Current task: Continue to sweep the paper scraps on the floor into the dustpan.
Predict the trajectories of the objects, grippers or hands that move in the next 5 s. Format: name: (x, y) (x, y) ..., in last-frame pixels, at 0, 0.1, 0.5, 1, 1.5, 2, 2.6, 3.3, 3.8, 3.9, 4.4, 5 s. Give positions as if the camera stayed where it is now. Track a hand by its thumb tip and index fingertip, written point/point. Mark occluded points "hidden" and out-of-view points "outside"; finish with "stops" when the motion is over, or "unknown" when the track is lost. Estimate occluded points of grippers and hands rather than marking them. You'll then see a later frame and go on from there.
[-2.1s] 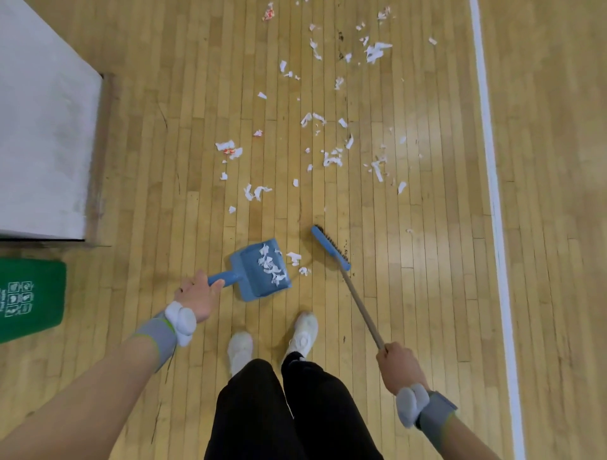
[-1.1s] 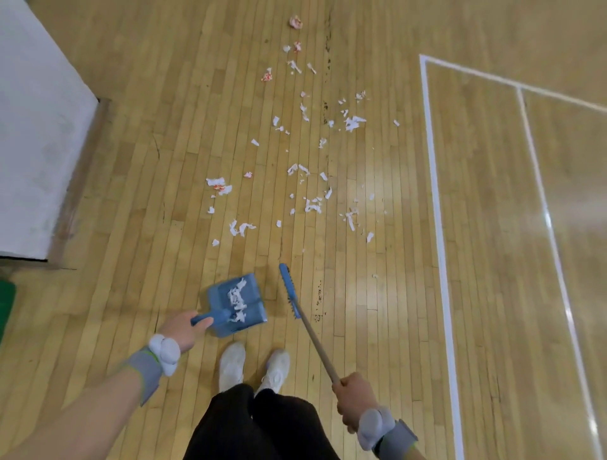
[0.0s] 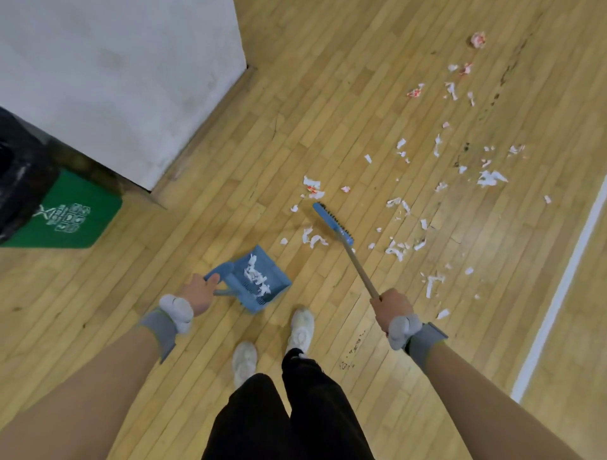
blue long-handled dustpan: (254, 280) (256, 277) (252, 275) (256, 276) (253, 282) (232, 290) (187, 304) (167, 278) (172, 275) (173, 274) (133, 306) (73, 402)
blue broom with metal handle: (334, 225) (328, 220) (302, 234) (298, 236) (297, 280) (282, 284) (254, 291) (251, 289) (193, 277) (203, 275) (216, 301) (187, 389)
bunch of white paper scraps: (256, 275) (257, 273) (253, 270) (263, 272) (262, 278) (241, 285) (194, 298) (174, 277) (179, 272) (180, 273) (143, 302) (84, 395)
left hand: (215, 274)/(207, 288) (213, 274)/(204, 290) (216, 293)/(204, 300) (217, 294)/(208, 306) (215, 296)/(205, 307) (211, 300)/(213, 325) (182, 338)/(183, 348) (151, 295)/(146, 298) (160, 286)/(154, 285) (154, 291)/(148, 292) (122, 355)/(109, 368) outside
right hand: (375, 298)/(380, 309) (371, 287)/(375, 296) (366, 298)/(365, 302) (375, 330)/(378, 344) (339, 372)/(342, 382) (333, 385)/(334, 400) (292, 404)/(289, 415) (259, 387)/(257, 397) (222, 388)/(217, 402) (230, 390)/(225, 406) (251, 406)/(244, 414) outside

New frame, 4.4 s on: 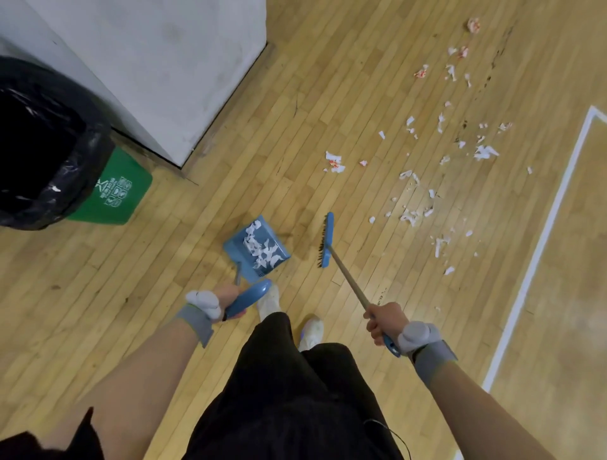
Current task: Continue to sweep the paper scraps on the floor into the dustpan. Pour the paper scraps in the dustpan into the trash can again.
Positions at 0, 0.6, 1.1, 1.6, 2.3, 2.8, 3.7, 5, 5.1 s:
blue long-handled dustpan: (254, 251) (267, 305) (229, 368) outside outside outside outside outside outside
blue broom with metal handle: (327, 241) (341, 295) (322, 368) (213, 377) outside (9, 320) (37, 277) (61, 275) (69, 278)
bunch of white paper scraps: (262, 248) (275, 299) (239, 357) (2, 418) outside outside outside hidden hidden
left hand: (249, 291)/(245, 300) (250, 367)/(254, 378) (199, 448)/(211, 459) outside outside outside outside outside outside
right hand: (370, 315)/(368, 319) (379, 371)/(385, 388) (350, 427)/(359, 453) (270, 438)/outside outside (106, 382)/(95, 410) (121, 332)/(113, 351) (135, 317)/(129, 337) (141, 319)/(136, 337)

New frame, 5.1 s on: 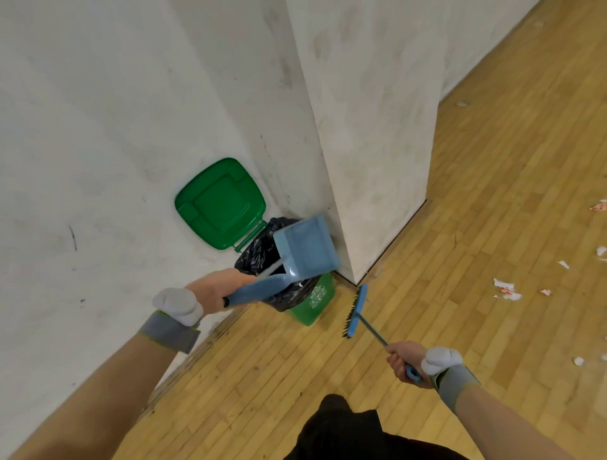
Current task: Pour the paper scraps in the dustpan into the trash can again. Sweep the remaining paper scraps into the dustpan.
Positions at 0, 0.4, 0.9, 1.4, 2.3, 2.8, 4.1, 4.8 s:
blue long-handled dustpan: (305, 249) (384, 289) (425, 259) (434, 224) (499, 188) (532, 192) (595, 200) (584, 206)
blue broom with metal handle: (356, 311) (404, 323) (487, 286) (501, 240) (526, 213) (573, 212) outside outside
bunch of white and red paper scraps: (507, 290) (507, 290) (507, 290) (507, 290) (507, 290) (549, 257) (583, 283) (583, 283)
left hand: (258, 282)/(259, 288) (317, 276)/(325, 285) (411, 236)/(411, 239) (433, 206)/(424, 219) (492, 181)/(486, 191) (523, 187)/(516, 195) (585, 198)/(566, 205) (566, 201)/(558, 203)
right hand: (389, 351)/(391, 360) (439, 365)/(441, 368) (520, 340)/(516, 339) (553, 302)/(546, 301) (578, 255)/(582, 264) outside outside outside

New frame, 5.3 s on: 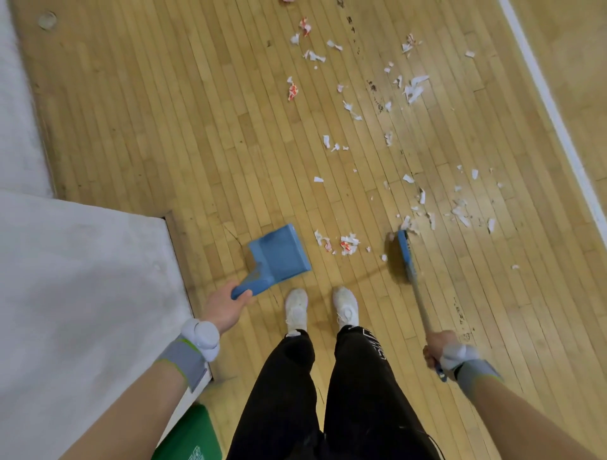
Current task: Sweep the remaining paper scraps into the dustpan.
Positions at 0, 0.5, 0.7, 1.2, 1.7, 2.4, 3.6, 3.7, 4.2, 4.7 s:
blue long-handled dustpan: (278, 256) (251, 251) (247, 252) (242, 251) (239, 257) (225, 259) stops
blue broom with metal handle: (406, 255) (331, 233) (342, 234) (292, 252) (294, 244) (291, 234) (256, 242) (264, 223) (291, 187) (276, 230)
bunch of white and red paper scraps: (348, 245) (348, 245) (348, 245) (296, 243) (260, 259) (247, 262) (250, 257) stops
left hand: (249, 289)/(245, 297) (226, 277)/(221, 280) (211, 271)/(206, 273) (218, 265)/(212, 270) (205, 271)/(202, 271) (195, 278)/(193, 277) (193, 278)/(196, 276) (196, 278)/(197, 274) (197, 280)/(199, 276) (201, 276)/(200, 275)
right hand: (434, 340)/(428, 352) (362, 338)/(353, 353) (364, 331)/(356, 344) (301, 341)/(298, 355) (327, 346)/(318, 359) (323, 313)/(327, 316) (314, 326)/(314, 341) (321, 306)/(322, 320) (333, 247)/(341, 256) (324, 310)/(328, 319)

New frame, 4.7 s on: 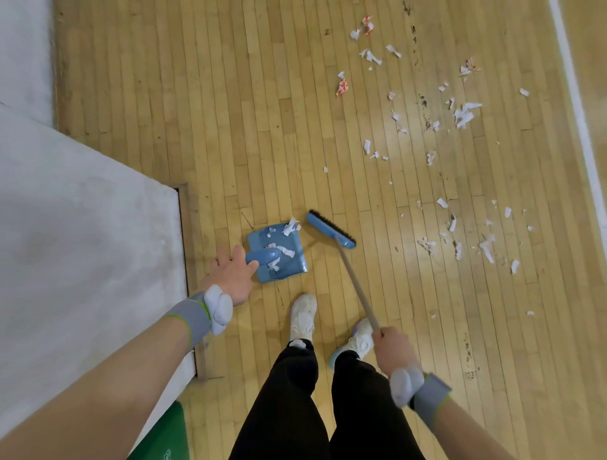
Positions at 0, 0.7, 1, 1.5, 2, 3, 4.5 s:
blue long-handled dustpan: (276, 252) (273, 251) (273, 249) (270, 247) (276, 244) (301, 248) (441, 272)
blue broom with metal handle: (332, 230) (335, 226) (345, 193) (340, 174) (326, 212) (381, 254) (524, 276)
bunch of white and red paper scraps: (281, 248) (281, 248) (280, 245) (277, 240) (282, 239) (305, 241) (424, 260)
left hand: (245, 267)/(246, 266) (242, 266)/(241, 258) (245, 265)/(241, 256) (243, 266)/(246, 256) (246, 265)/(248, 254) (275, 267)/(269, 268) (418, 272)/(399, 270)
right hand: (378, 332)/(379, 342) (399, 335)/(397, 351) (395, 279)/(397, 291) (383, 251)/(389, 258) (392, 311)/(390, 317) (449, 363)/(439, 368) (581, 401)/(576, 421)

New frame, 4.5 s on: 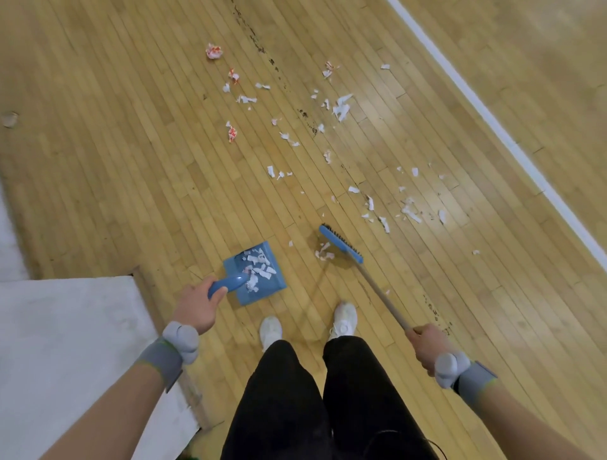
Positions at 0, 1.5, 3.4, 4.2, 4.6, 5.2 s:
blue long-handled dustpan: (254, 274) (204, 276) (166, 292) (195, 452) outside outside
blue broom with metal handle: (341, 245) (256, 264) (223, 261) (232, 372) outside outside
bunch of white and red paper scraps: (258, 267) (208, 271) (163, 289) (189, 449) outside outside
left hand: (222, 285)/(217, 288) (171, 284)/(166, 284) (169, 351)/(163, 358) outside outside outside
right hand: (410, 332)/(412, 350) (267, 344)/(271, 346) (286, 325)/(281, 334) (322, 397)/(335, 422) outside outside

